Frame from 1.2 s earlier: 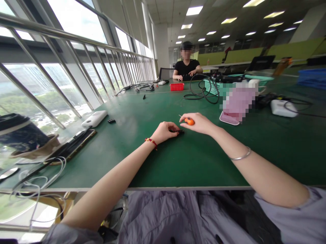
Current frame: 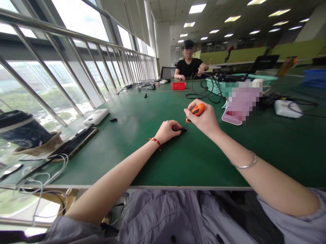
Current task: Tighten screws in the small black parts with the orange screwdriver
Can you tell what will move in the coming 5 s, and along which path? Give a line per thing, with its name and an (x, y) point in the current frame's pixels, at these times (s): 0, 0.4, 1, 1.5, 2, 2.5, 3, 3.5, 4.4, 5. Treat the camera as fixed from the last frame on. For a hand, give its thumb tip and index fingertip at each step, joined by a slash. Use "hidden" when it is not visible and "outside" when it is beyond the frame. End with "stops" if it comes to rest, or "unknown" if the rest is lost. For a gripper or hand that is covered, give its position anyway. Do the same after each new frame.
right hand: (185, 112)/(190, 113) (184, 111)/(190, 106) (182, 114)/(185, 109) (183, 113)/(186, 109) (183, 114)/(186, 106) (190, 109)/(195, 116) (189, 110)/(193, 115) (187, 109)/(190, 108) (186, 108)/(193, 101) (184, 105)/(189, 103)

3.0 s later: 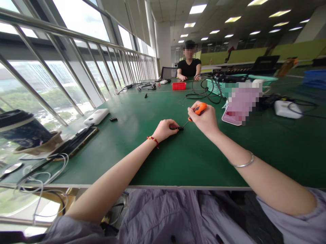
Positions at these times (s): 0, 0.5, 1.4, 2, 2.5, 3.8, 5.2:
orange and black screwdriver: (197, 112) (197, 113) (195, 113) (194, 107) (190, 102) (187, 95) (184, 109)
small black part: (179, 128) (179, 128) (179, 129) (179, 126) (177, 119) (175, 115) (174, 115)
left hand: (178, 131)/(179, 130) (178, 131)/(179, 129) (178, 131)/(179, 129) (177, 128)/(178, 127) (176, 120)/(177, 120) (174, 117)/(176, 116) (173, 117)/(174, 116)
right hand: (189, 110)/(193, 115) (187, 109)/(190, 108) (186, 108)/(193, 101) (184, 105)/(190, 103) (182, 100)/(188, 97) (184, 95)/(186, 92) (180, 106)/(179, 107)

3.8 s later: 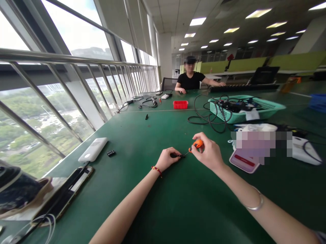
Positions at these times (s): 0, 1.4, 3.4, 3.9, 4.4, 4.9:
orange and black screwdriver: (196, 146) (192, 155) (189, 161) stops
black cable with yellow tag: hidden hidden hidden hidden (94, 168) (121, 184)
left hand: (180, 158)/(182, 156) (179, 158)/(180, 156) outside unknown
right hand: (192, 145)/(195, 141) (188, 152)/(186, 152) (187, 160)/(184, 161) stops

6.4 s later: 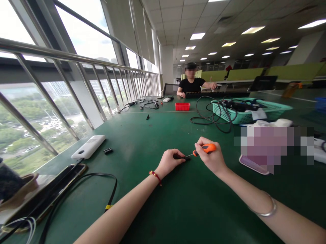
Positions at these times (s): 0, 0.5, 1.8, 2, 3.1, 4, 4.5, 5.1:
orange and black screwdriver: (204, 150) (199, 145) (200, 149) (197, 144) (200, 151) (198, 148) (198, 144) (207, 147)
right hand: (195, 145)/(201, 153) (192, 145)/(197, 141) (190, 145)/(193, 145) (190, 147)/(194, 137) (189, 148)/(192, 147) (191, 148)/(193, 138) (190, 148)/(194, 135) (199, 142)/(204, 150)

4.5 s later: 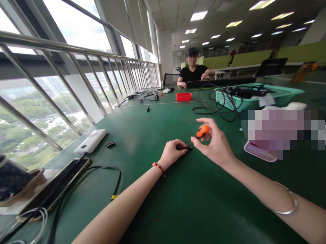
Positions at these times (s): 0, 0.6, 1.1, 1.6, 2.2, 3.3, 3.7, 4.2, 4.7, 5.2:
orange and black screwdriver: (201, 134) (211, 136) (211, 135) (212, 135) (211, 135) (215, 138) (214, 133) (214, 134) (211, 131) (213, 139)
right hand: (193, 138)/(197, 124) (202, 131)/(208, 140) (203, 130)/(209, 138) (204, 130)/(209, 138) (202, 130)/(208, 138) (210, 128)/(209, 126) (204, 129)/(210, 137) (208, 128)/(211, 136) (203, 131)/(208, 124) (201, 134)/(204, 132)

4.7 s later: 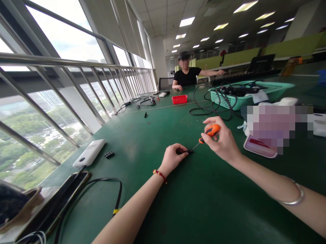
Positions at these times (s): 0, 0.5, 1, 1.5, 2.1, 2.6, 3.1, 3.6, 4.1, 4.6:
orange and black screwdriver: (209, 134) (212, 141) (217, 151) (219, 147) (219, 155) (218, 155) (217, 149) (219, 158) (218, 158) (203, 149)
right hand: (201, 134)/(205, 126) (200, 137)/(202, 135) (207, 151)/(214, 147) (212, 150)/(218, 142) (211, 150)/(213, 147) (210, 152)/(212, 147) (211, 151)/(215, 141) (211, 154)/(212, 145) (208, 154)/(208, 151) (200, 152)/(197, 149)

